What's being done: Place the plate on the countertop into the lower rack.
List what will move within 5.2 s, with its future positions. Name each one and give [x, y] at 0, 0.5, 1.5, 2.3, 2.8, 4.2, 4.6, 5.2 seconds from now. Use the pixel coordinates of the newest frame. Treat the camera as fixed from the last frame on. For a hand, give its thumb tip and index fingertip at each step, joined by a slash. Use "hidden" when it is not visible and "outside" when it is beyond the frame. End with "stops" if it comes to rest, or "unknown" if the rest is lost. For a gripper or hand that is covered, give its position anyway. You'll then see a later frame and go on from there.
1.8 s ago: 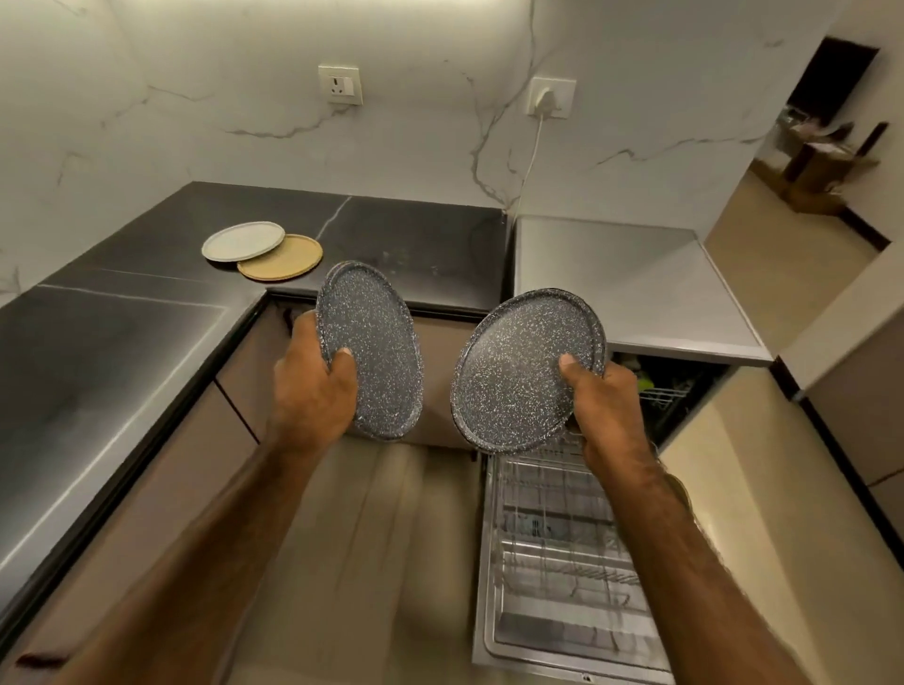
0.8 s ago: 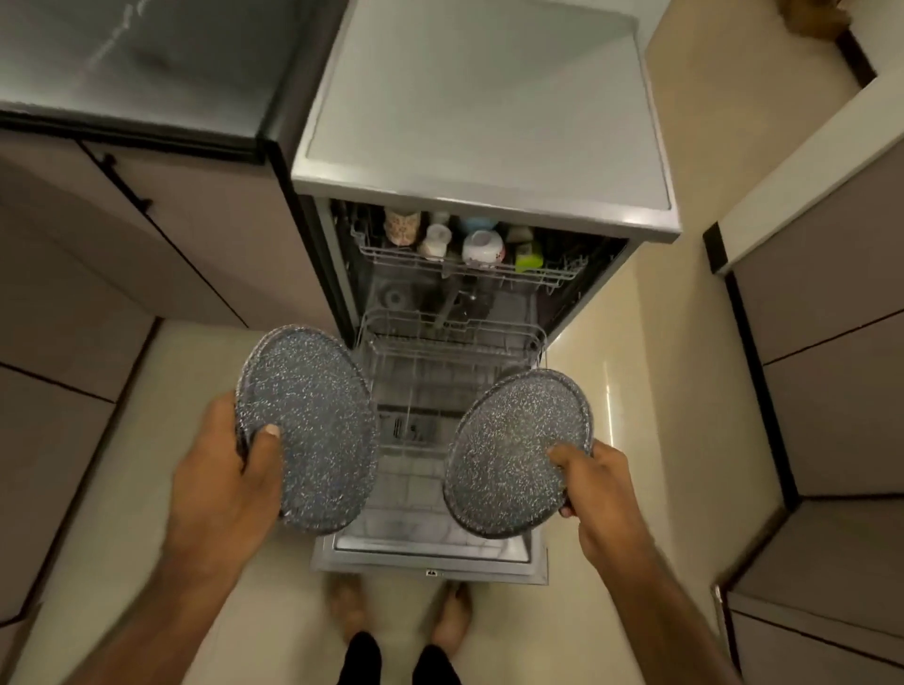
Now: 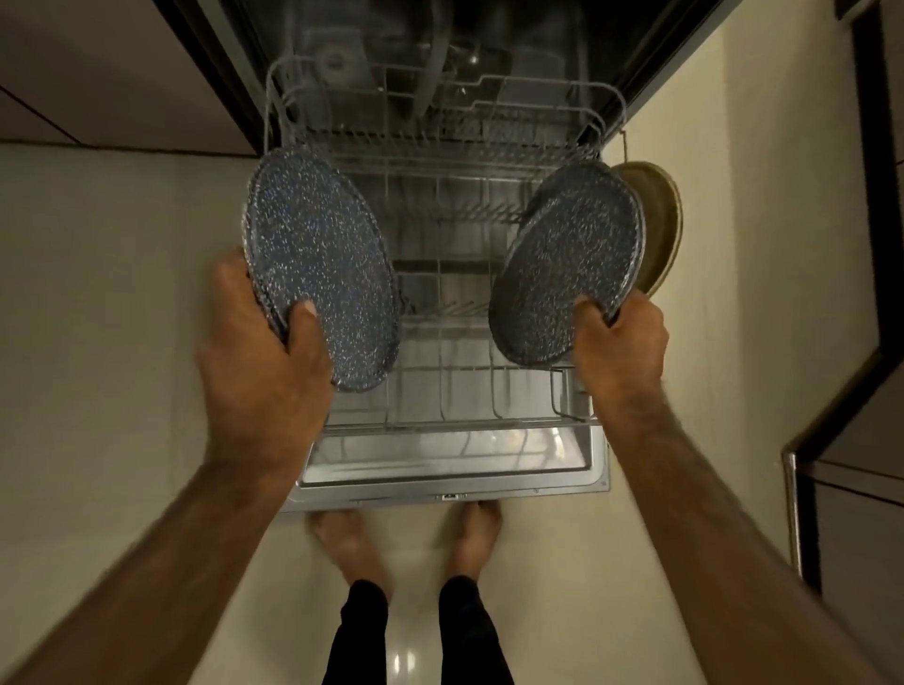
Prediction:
dark gray speckled plate: [566, 263] [536, 213] [533, 225] [519, 249] stops
blue-gray speckled plate: [322, 268] [349, 257] [365, 274] [351, 293] [362, 294] [503, 228] [494, 223] [490, 224]
left hand: [300, 298]/[271, 266] [330, 287]/[302, 254] [346, 302]/[326, 267] [335, 323]/[312, 291] [331, 322]/[306, 293] [336, 321]/[281, 296] [335, 324]/[283, 299] [339, 334]/[290, 308]
right hand: [586, 292]/[588, 286] [562, 243]/[564, 226] [558, 241]/[558, 229] [535, 272]/[549, 262] [537, 269]/[592, 236] [502, 265]/[533, 217] [495, 259]/[524, 210] [485, 277]/[500, 255]

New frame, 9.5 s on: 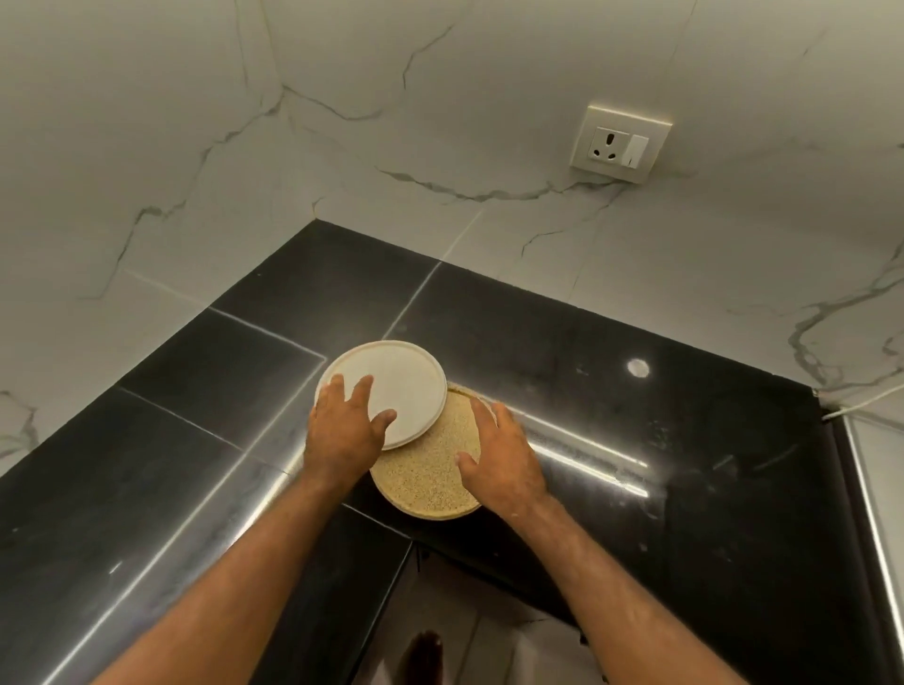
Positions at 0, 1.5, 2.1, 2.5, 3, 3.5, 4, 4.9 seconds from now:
white plate: [383, 393] [381, 384] [411, 510] outside outside hidden hidden outside
yellow speckled plate: [429, 458] [454, 448] [598, 547] outside outside hidden hidden outside
left hand: [392, 408]/[366, 373] [351, 391]/[342, 391] [409, 601]/[369, 551] outside unknown
right hand: [455, 453]/[479, 396] [495, 444]/[492, 436] [675, 624]/[669, 619] outside unknown

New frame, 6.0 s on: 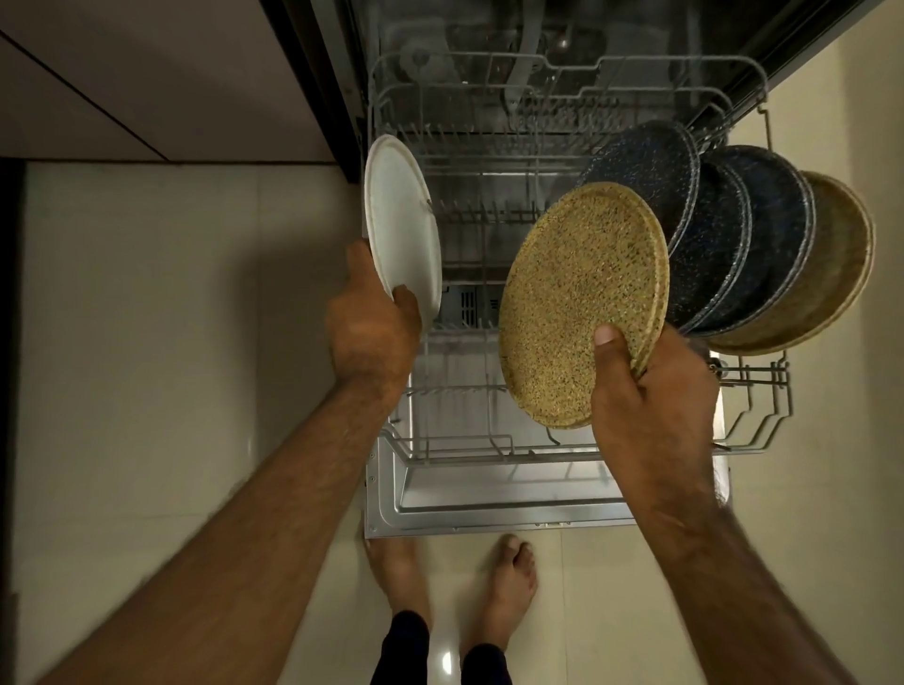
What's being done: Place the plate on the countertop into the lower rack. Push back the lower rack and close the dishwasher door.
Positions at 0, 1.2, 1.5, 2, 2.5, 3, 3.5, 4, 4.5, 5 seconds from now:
white plate: [403, 233] hidden hidden [379, 224] stops
yellow speckled plate: [583, 305] [455, 230] [401, 214] [430, 230] [421, 232] outside stops
lower dishwasher wire rack: [565, 268] [565, 268] [565, 268] [565, 268] [565, 268] [551, 261] [548, 263] [539, 206] [539, 143] [534, 79]
left hand: [401, 282]/[371, 248] [412, 299]/[396, 284] [405, 288]/[373, 245] [460, 296]/[429, 257] [482, 320]/[415, 257] [572, 432]/[557, 397] [561, 468]/[572, 441] [554, 372]/[566, 348] [556, 270]/[562, 256] [546, 162]/[555, 151]
right hand: [613, 326]/[605, 317] [587, 289]/[598, 294] [568, 310]/[622, 257] [590, 309]/[634, 255] [590, 338]/[631, 281] [592, 442]/[589, 413] [600, 472]/[586, 439] [603, 373]/[578, 356] [600, 274]/[576, 265] [583, 156]/[574, 161]

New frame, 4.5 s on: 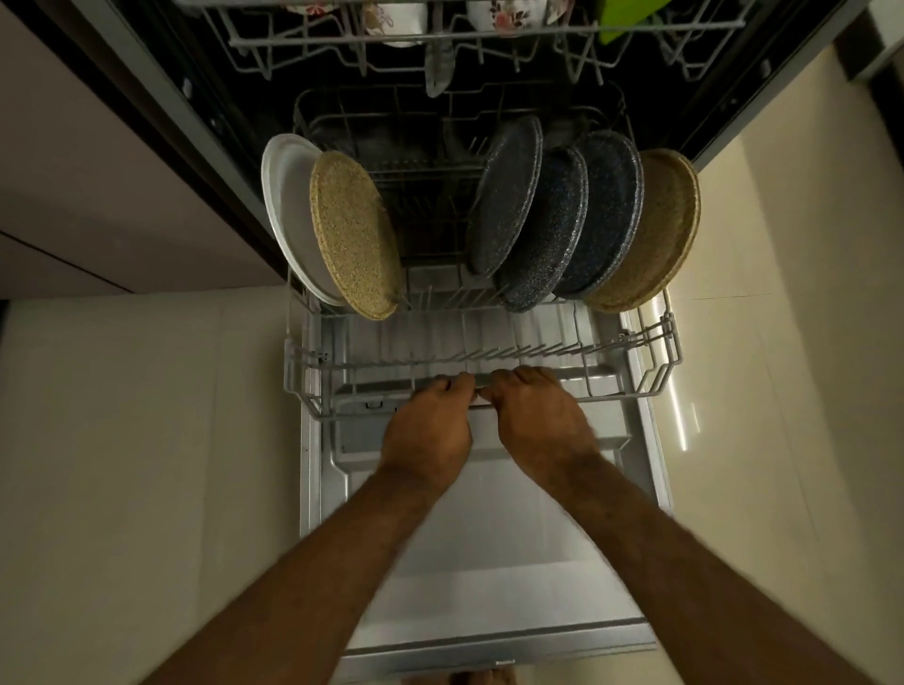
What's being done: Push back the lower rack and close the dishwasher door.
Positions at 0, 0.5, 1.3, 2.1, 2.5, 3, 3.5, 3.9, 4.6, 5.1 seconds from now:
lower dishwasher wire rack: [472, 257] [465, 202] [456, 157] stops
stainless steel dishwasher door: [483, 480] [483, 480] [483, 480] [483, 480] [483, 480] [483, 480] [483, 480] [484, 487] [507, 565] [607, 614]
left hand: [457, 397]/[466, 381] [445, 295]/[454, 284] [444, 191]/[449, 202] [455, 266]/[435, 204] [461, 415]/[435, 348] [485, 599]/[457, 525] outside/[447, 642] [438, 651]/[452, 609] outside outside
right hand: [503, 396]/[485, 385] [482, 286]/[480, 287] [477, 195]/[471, 199] [469, 262]/[489, 203] [493, 413]/[502, 347] [509, 592]/[521, 522] outside/[528, 621] [526, 655]/[514, 596] outside outside

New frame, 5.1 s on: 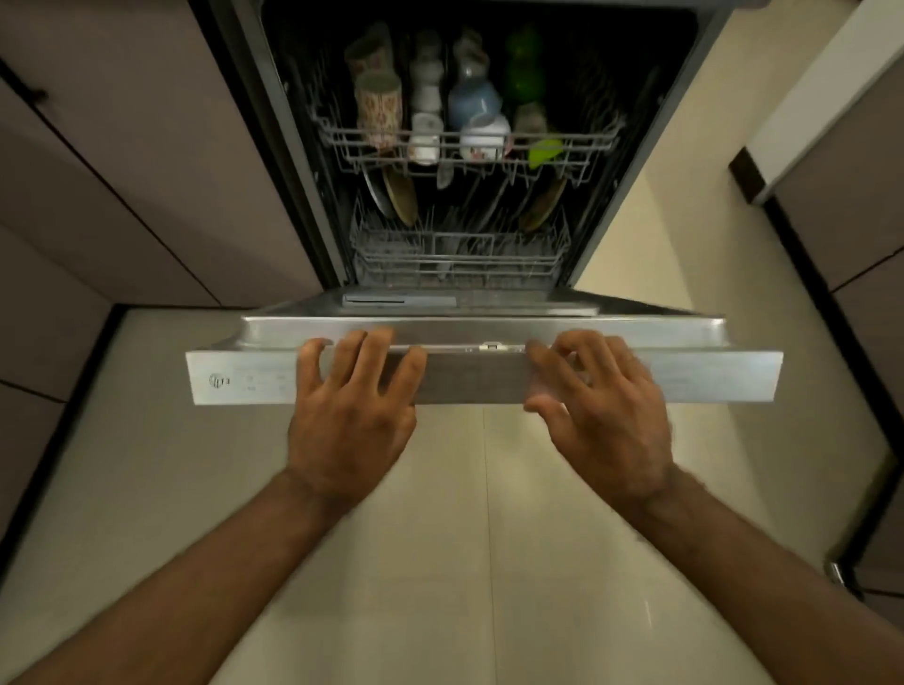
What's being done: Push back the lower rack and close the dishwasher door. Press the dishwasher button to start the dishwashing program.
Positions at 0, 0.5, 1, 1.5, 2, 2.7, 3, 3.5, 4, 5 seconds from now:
stainless steel dishwasher door: [477, 336] [484, 209] [489, 125] [477, 110] [483, 101] outside outside outside outside hidden
left hand: [398, 395]/[400, 349] [395, 177]/[391, 180] [414, 128]/[391, 55] [426, 113]/[390, 23] [449, 121]/[403, 27] outside unknown
right hand: [534, 398]/[543, 343] [549, 185]/[562, 159] [531, 136]/[547, 82] [518, 123]/[524, 55] [520, 124]/[523, 49] outside unknown

